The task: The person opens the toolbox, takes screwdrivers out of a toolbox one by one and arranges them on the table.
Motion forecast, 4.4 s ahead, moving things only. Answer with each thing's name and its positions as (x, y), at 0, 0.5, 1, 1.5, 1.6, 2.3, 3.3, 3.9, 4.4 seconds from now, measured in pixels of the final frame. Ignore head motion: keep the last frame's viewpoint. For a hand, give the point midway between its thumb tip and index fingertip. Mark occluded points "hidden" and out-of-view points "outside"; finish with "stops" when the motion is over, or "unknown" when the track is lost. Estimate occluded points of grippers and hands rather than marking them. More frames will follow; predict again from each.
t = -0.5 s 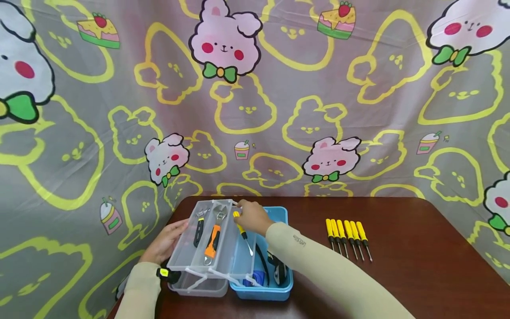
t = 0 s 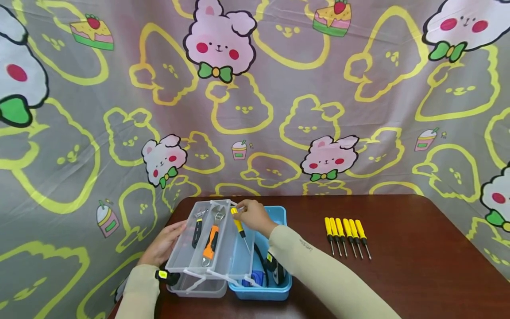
yellow and black screwdriver: (241, 231) (245, 226) (251, 222) (263, 214) (267, 213) (284, 212) (310, 210) (325, 213) (337, 215)
right hand: (233, 212) (240, 207) (252, 201) (264, 192) (267, 191) (282, 191) (306, 189) (321, 193) (332, 195)

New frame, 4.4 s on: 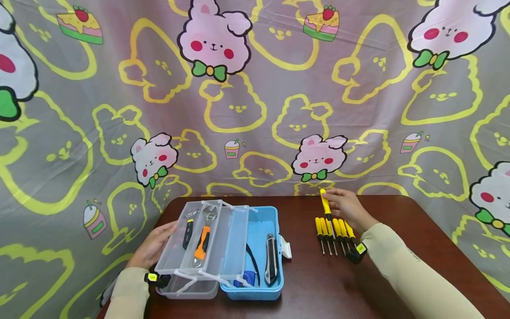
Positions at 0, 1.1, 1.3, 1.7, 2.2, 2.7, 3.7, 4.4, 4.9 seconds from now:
yellow and black screwdriver: (328, 214) (344, 222) (347, 224) (350, 228) (355, 233) (360, 238) stops
right hand: (323, 194) (338, 203) (341, 205) (344, 210) (349, 216) (354, 221) (355, 225) stops

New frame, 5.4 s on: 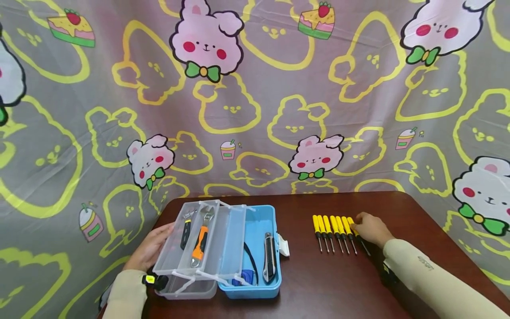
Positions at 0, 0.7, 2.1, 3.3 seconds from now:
left hand: (176, 225) (177, 226) (172, 229) (160, 251)
right hand: (355, 225) (358, 222) (297, 205) (277, 223)

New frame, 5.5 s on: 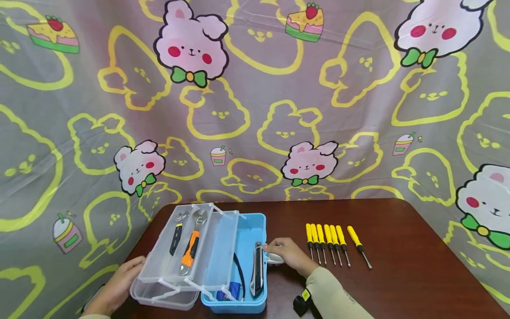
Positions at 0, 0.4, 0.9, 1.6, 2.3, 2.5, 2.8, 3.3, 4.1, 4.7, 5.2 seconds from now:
blue toolbox with clear lid: (219, 262) (219, 262) (219, 261) (221, 260) (223, 258) (224, 258) (226, 258) (230, 257) stops

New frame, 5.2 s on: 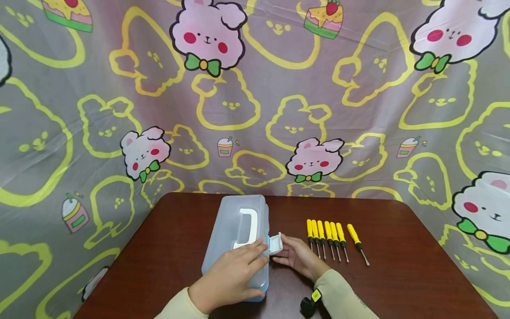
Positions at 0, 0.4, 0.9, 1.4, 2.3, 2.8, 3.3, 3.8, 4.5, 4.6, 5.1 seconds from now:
left hand: (266, 280) (266, 281) (265, 281) (265, 280) (266, 280) (268, 279) (268, 281) (262, 269) (208, 271) (205, 272) (210, 269)
right hand: (275, 238) (274, 237) (269, 238) (267, 234) (266, 245) (266, 246) (267, 246) (269, 243) (267, 207) (265, 203) (258, 199)

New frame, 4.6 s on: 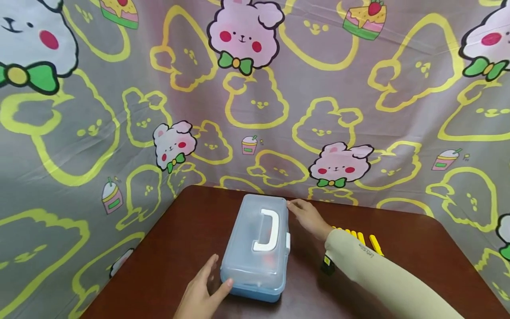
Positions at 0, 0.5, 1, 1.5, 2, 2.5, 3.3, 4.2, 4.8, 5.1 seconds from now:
blue toolbox with clear lid: (257, 246) (258, 247) (257, 247) (258, 247) (257, 246) (257, 245) (261, 244) (262, 241) (263, 238) (262, 236)
left hand: (225, 265) (229, 262) (229, 260) (223, 252) (214, 258) (221, 259) (217, 246) (217, 228) (220, 218) (222, 215)
right hand: (287, 204) (279, 199) (279, 201) (287, 205) (292, 197) (287, 202) (296, 207) (304, 218) (306, 225) (305, 228)

